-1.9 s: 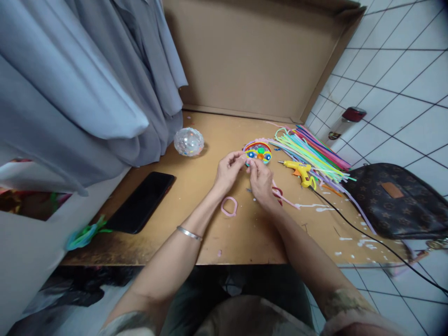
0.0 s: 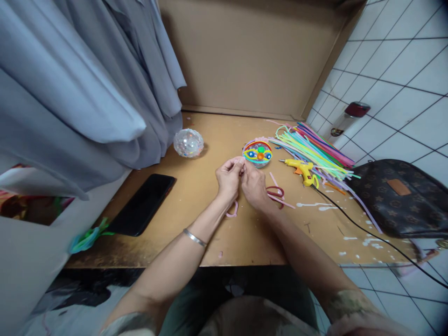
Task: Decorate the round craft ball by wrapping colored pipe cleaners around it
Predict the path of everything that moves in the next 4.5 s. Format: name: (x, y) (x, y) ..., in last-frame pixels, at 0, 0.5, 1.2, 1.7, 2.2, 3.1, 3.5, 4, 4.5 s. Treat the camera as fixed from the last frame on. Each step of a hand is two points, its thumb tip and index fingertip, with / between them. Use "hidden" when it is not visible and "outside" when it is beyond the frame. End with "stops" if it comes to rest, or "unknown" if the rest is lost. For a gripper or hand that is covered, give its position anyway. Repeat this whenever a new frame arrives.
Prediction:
left hand: (246, 158)/(243, 162) (247, 159)/(243, 161) (245, 158)/(243, 160) (249, 158)/(246, 157) (247, 156)/(243, 163) (250, 157)/(246, 160) (247, 157)/(242, 163) (249, 164)/(245, 169) (254, 162)/(248, 170)
right hand: (242, 165)/(235, 167) (242, 165)/(235, 167) (241, 166)/(235, 167) (246, 166)/(238, 162) (246, 169)/(239, 165) (250, 162)/(245, 166) (249, 162)/(246, 165) (251, 159)/(250, 163) (253, 159)/(250, 163)

